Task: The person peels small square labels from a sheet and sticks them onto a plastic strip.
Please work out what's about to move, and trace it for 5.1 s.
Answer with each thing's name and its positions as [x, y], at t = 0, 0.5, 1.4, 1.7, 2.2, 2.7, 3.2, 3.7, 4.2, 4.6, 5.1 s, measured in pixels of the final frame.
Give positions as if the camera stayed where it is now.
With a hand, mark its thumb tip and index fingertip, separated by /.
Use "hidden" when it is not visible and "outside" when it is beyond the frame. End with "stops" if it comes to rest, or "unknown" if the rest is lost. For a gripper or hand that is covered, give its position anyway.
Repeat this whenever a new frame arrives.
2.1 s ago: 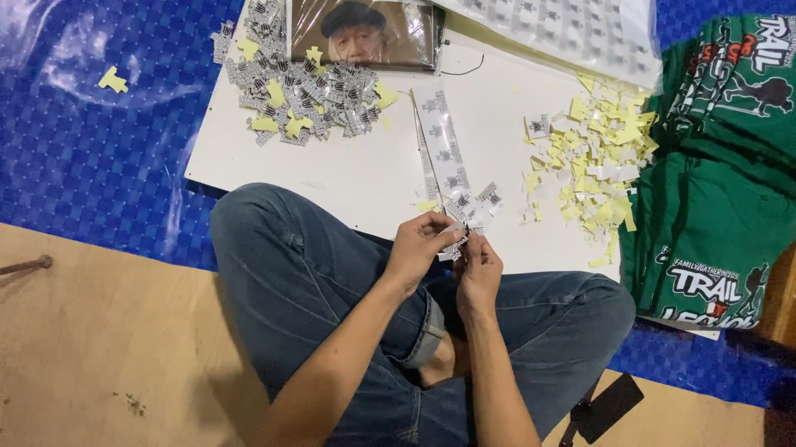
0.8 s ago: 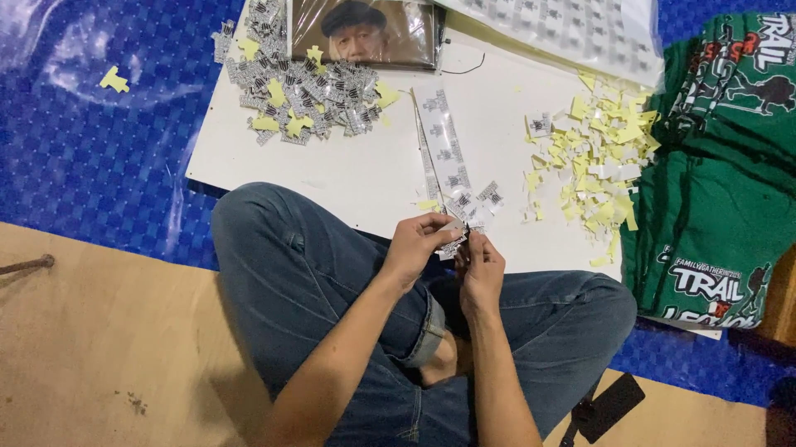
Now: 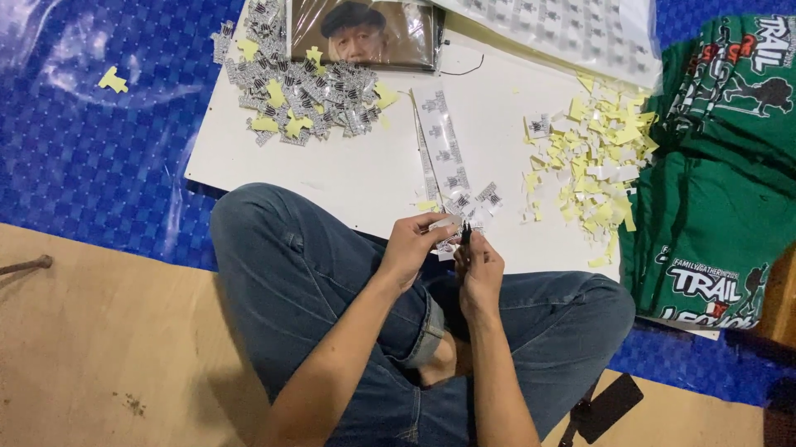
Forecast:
small gray printed label: [448, 232] [446, 227] [445, 215] [447, 216] stops

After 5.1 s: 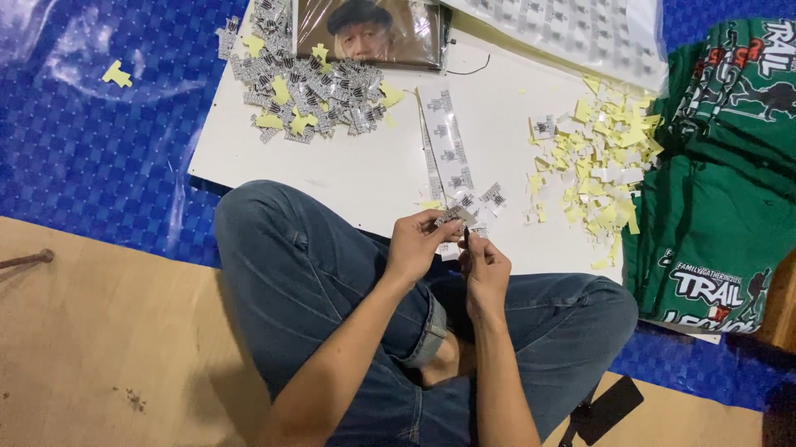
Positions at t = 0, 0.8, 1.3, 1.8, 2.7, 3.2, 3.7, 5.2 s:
small gray printed label: [455, 217] [453, 220] [454, 221] [455, 220] [456, 220] [458, 223] [457, 219] [456, 236]
left hand: [456, 223]/[454, 219] [456, 226]/[454, 221] [455, 229]/[454, 223] [454, 230]/[453, 226] [452, 229]/[452, 223] [452, 230]/[453, 223] [452, 224]/[452, 220] [460, 243]/[454, 236]
right hand: [473, 232]/[462, 250] [466, 237]/[463, 253] [466, 237]/[464, 254] [465, 237]/[463, 255] [466, 239]/[467, 253] [467, 239]/[468, 254] [469, 234]/[465, 252] [470, 244]/[461, 269]

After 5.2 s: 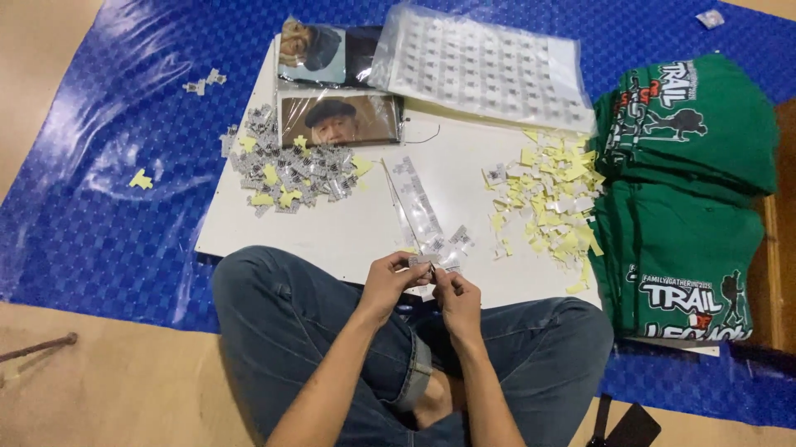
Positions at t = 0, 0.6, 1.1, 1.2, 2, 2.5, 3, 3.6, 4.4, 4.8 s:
left hand: [427, 268]/[424, 264] [426, 272]/[424, 264] [429, 268]/[426, 257] [429, 269]/[426, 257] [430, 257]/[429, 251] [428, 257]/[425, 246] [429, 261]/[426, 251] stops
right hand: [437, 268]/[434, 292] [438, 271]/[434, 294] [440, 266]/[437, 293] [439, 267]/[437, 292] [446, 258]/[439, 286] [441, 257]/[431, 276] [440, 258]/[437, 281] stops

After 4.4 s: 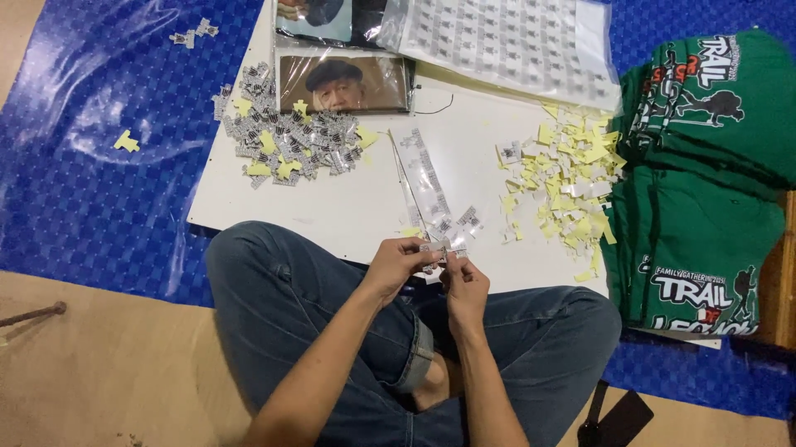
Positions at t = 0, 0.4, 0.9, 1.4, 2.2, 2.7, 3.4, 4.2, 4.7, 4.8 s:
small gray printed label: [433, 248] [434, 247] [435, 251] [435, 259] [431, 243] [411, 223] [431, 227] stops
left hand: [436, 257]/[434, 250] [436, 254]/[433, 249] [438, 260]/[435, 253] [438, 267]/[437, 258] [435, 247]/[432, 242] [415, 226]/[402, 210] [429, 235]/[423, 229] stops
right hand: [451, 253]/[447, 276] [450, 252]/[446, 276] [453, 251]/[449, 275] [453, 247]/[446, 272] [439, 257]/[437, 272] [459, 252]/[440, 258] [443, 252]/[434, 265] stops

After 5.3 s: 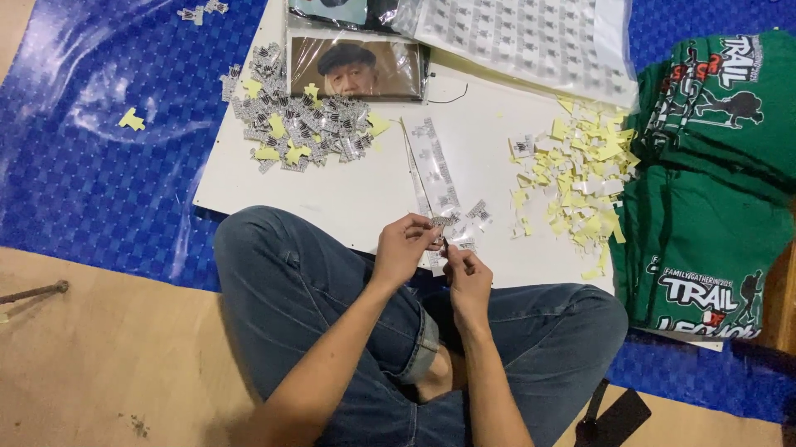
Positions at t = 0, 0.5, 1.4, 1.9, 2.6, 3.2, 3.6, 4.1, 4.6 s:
small gray printed label: [444, 222] [444, 222] [444, 227] [444, 230] [448, 233] [448, 235] stops
left hand: [438, 232]/[434, 226] [438, 232]/[434, 226] [442, 234]/[435, 228] [445, 239]/[438, 233] [448, 242]/[442, 235] stops

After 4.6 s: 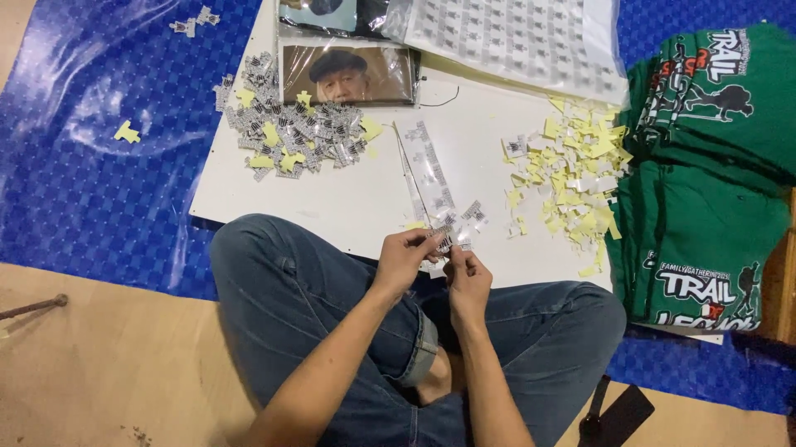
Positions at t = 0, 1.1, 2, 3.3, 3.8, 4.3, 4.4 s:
small black snips: [449, 252] [452, 252] [455, 248] [467, 249] [457, 250] stops

